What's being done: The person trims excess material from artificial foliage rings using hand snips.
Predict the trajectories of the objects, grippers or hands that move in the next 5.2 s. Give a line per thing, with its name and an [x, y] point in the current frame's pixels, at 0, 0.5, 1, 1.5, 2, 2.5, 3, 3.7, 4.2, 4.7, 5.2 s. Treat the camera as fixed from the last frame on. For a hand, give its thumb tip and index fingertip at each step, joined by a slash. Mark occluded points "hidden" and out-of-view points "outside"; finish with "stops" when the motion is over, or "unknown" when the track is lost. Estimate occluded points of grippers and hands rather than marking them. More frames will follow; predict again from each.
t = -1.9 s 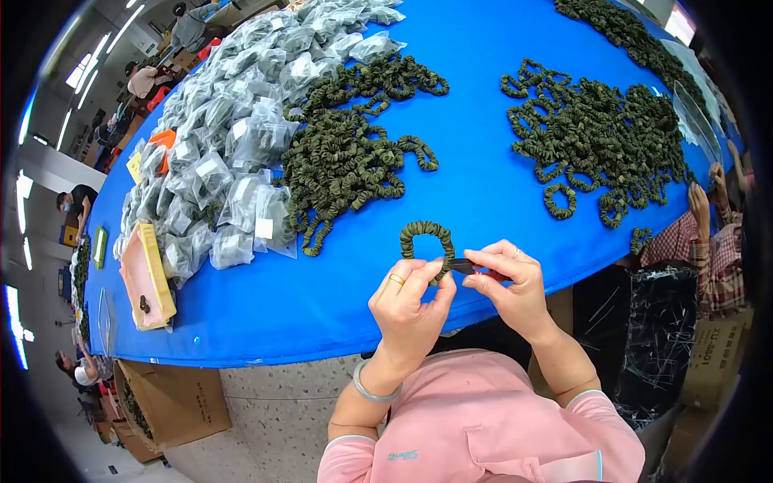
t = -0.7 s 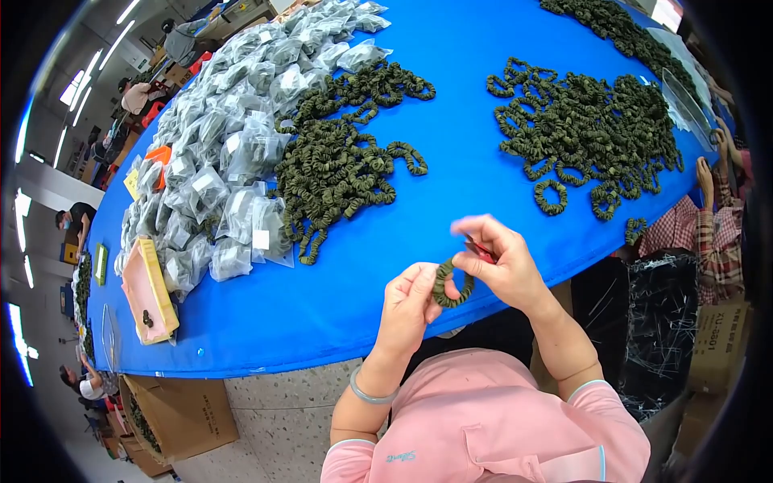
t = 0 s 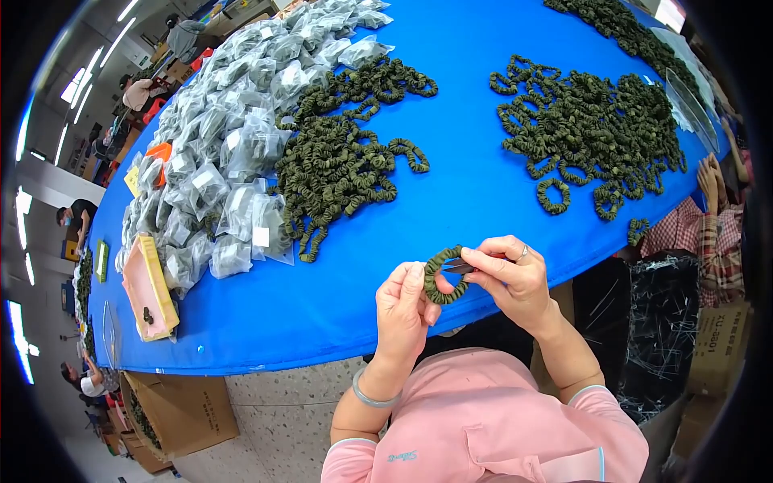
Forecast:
red-handled thread snips: [464, 267] [464, 268] [473, 252] [482, 237] [489, 223] [474, 255] [466, 254] [466, 260] [507, 243] [496, 246] [486, 258]
dark green ruffled ring: [446, 275] [450, 278] [479, 260] hidden hidden hidden hidden hidden hidden hidden hidden
dark green ruffled ring: hidden hidden hidden [419, 207] [449, 249] [428, 242] [429, 244] [429, 244] [480, 260] [467, 265] [460, 287]
left hand: [411, 266]/[429, 269] [418, 267]/[436, 269] [444, 259]/[451, 257] [414, 221]/[409, 209] [445, 275]/[453, 258] [435, 268]/[439, 247] [432, 270]/[439, 251] [433, 271]/[438, 250] [459, 284]/[459, 264] [450, 278]/[448, 259] [446, 285]/[455, 273]
right hand: [470, 275]/[465, 257] [467, 277]/[463, 257] [483, 254]/[485, 242] [499, 228]/[500, 207] [468, 241]/[464, 239] [473, 265]/[471, 247] [470, 269]/[470, 246] [471, 269]/[472, 249] [482, 251]/[471, 247] [474, 258]/[480, 270] [468, 263]/[466, 254]

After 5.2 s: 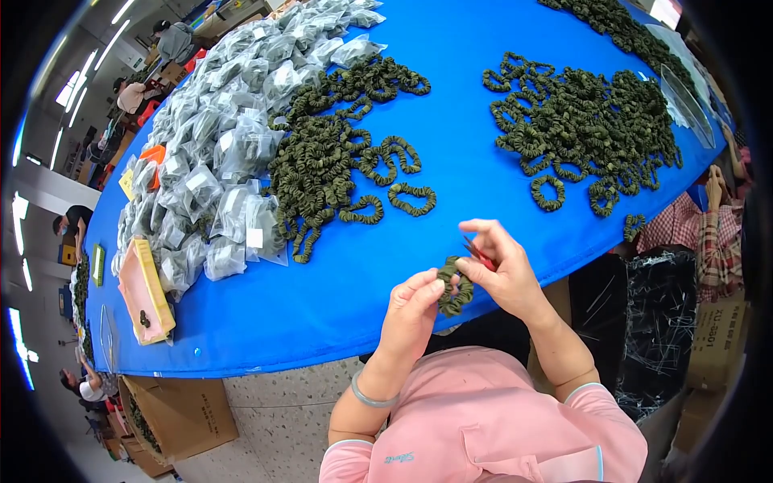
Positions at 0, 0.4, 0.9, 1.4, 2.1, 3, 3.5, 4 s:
red-handled thread snips: [479, 256] [456, 270] [487, 259] [518, 232] [547, 204] [519, 227] [495, 239] [477, 256]
dark green ruffled ring: [412, 199] [412, 199] [412, 199] [412, 199] [409, 203] [477, 252] [453, 246] [449, 245]
left hand: [439, 284]/[448, 271] [428, 279]/[437, 266] [436, 273]/[446, 263] [394, 194]/[378, 191] [398, 199]/[387, 201] [447, 268]/[435, 247] [461, 271]/[456, 257] [458, 268]/[453, 255]
right hand: [461, 262]/[460, 253] [462, 278]/[459, 253] [472, 269]/[472, 242] [549, 191]/[563, 169] [539, 199]/[544, 183] [486, 239]/[478, 229] [485, 256]/[488, 232] [481, 271]/[482, 242]

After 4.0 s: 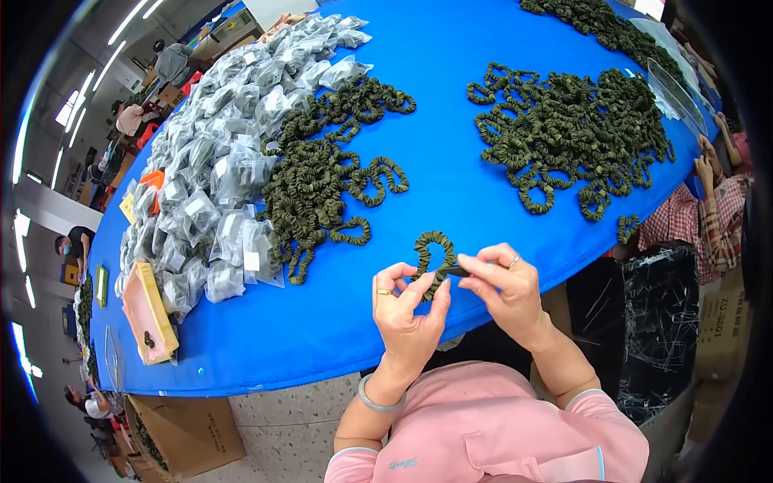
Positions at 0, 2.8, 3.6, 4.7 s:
dark green ruffled ring: [434, 262] [444, 283] [439, 281] [507, 196]
left hand: [442, 284]/[436, 272] [437, 298]/[437, 279] [440, 300]/[437, 282] [385, 248]/[375, 236]

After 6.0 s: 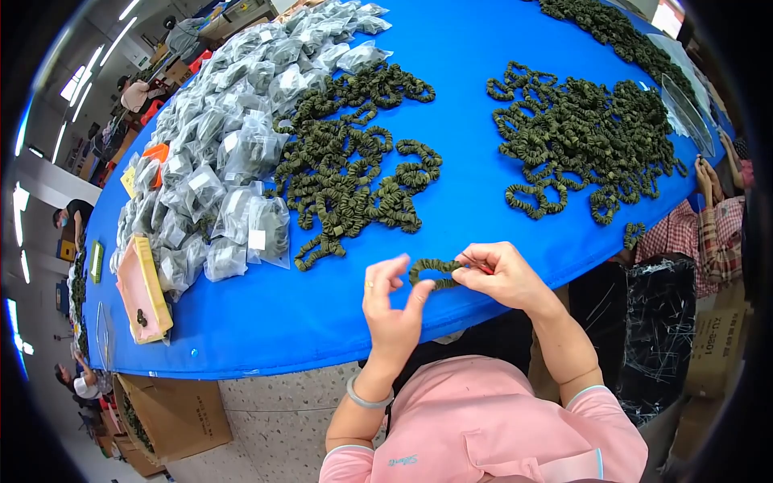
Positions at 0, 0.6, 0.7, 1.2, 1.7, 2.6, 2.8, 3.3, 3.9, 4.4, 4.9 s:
red-handled thread snips: [476, 263] [478, 257] [465, 263] [458, 266] [466, 264] [472, 267] [469, 269] [472, 268] [465, 271] [463, 273] [494, 248]
dark green ruffled ring: [436, 274] [451, 266] [449, 266] [454, 269] [449, 261] [438, 260] [439, 260] [438, 261] [459, 267] [455, 271] [462, 256]
left hand: [435, 286]/[427, 267] [431, 278]/[441, 265] [428, 277]/[438, 264] [431, 279]/[441, 266] [440, 284]/[437, 264] [437, 292]/[432, 281] [438, 292]/[433, 282] [439, 291]/[438, 285] [441, 288]/[436, 276] [439, 286]/[434, 275] [464, 293]/[465, 284]
right hand: [458, 277]/[460, 279] [468, 261]/[466, 246] [469, 269]/[467, 253] [471, 270]/[464, 256] [472, 277]/[467, 253] [468, 285]/[467, 254] [468, 283]/[468, 254] [470, 288]/[468, 256] [466, 288]/[464, 263] [468, 286]/[465, 263] [466, 264]/[461, 265]

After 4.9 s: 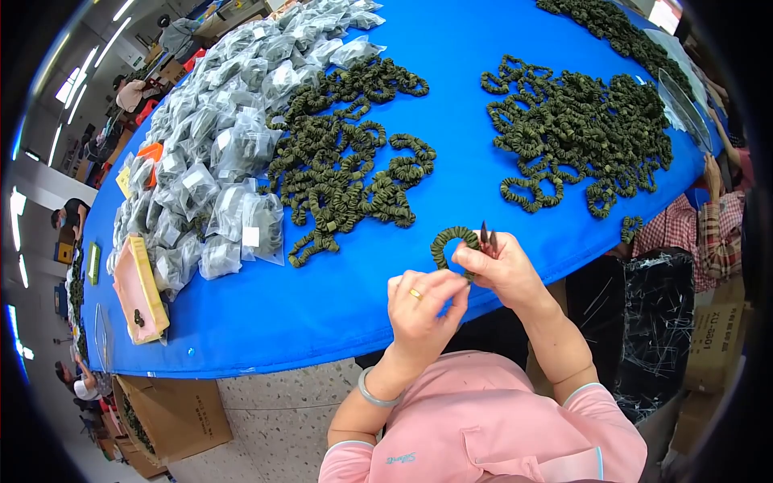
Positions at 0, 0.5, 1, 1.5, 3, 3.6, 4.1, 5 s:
red-handled thread snips: [488, 242] [489, 232] [471, 263] [459, 269] [541, 192] [462, 216] [486, 225] [455, 262]
dark green ruffled ring: [455, 250] [454, 254] [425, 255] [423, 256] hidden hidden hidden hidden
dark green ruffled ring: hidden hidden hidden hidden [392, 212] [423, 223] [454, 266] [445, 262]
left hand: [459, 288]/[459, 278] [460, 291]/[452, 274] [439, 278]/[427, 272] [438, 280]/[428, 274] [385, 220]/[390, 202] [345, 220]/[344, 197] [434, 280]/[433, 260] [432, 277]/[429, 261]
right hand: [459, 258]/[455, 259] [467, 249]/[453, 257] [462, 278]/[462, 249] [464, 282]/[460, 257] [509, 201]/[504, 190] [440, 227]/[445, 234] [465, 247]/[470, 258] [462, 275]/[457, 251]

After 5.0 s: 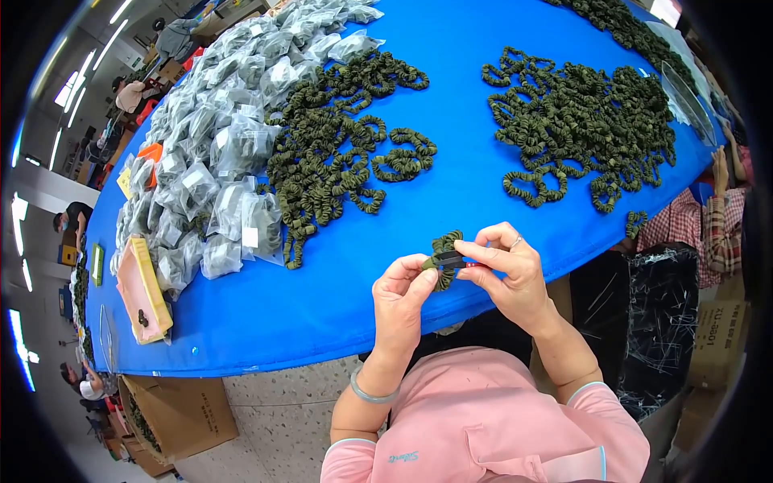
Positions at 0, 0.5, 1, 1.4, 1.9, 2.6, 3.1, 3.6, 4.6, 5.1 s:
red-handled thread snips: [457, 260] [489, 257] [483, 233] [470, 258] [469, 256] [461, 257] [485, 240] [506, 225] [448, 250] [464, 246]
dark green ruffled ring: [446, 260] [458, 253] [457, 253] [422, 257] [428, 258] [439, 283] [453, 269] hidden hidden hidden
dark green ruffled ring: hidden hidden hidden hidden hidden hidden hidden [391, 224] [426, 278] [440, 275]
left hand: [432, 275]/[430, 259] [430, 270]/[431, 253] [447, 272]/[455, 254] [429, 270]/[429, 262] [431, 271]/[426, 257] [436, 277]/[431, 256] [441, 262]/[434, 242] [401, 248]/[394, 238] [424, 305]/[416, 289] [421, 282]/[421, 271]
right hand: [464, 273]/[458, 249] [469, 261]/[465, 243] [464, 255]/[466, 252] [469, 277]/[467, 247] [467, 276]/[467, 247] [466, 276]/[461, 248] [464, 271]/[468, 252] [489, 230]/[493, 204] [432, 266]/[430, 265] [450, 275]/[449, 256]

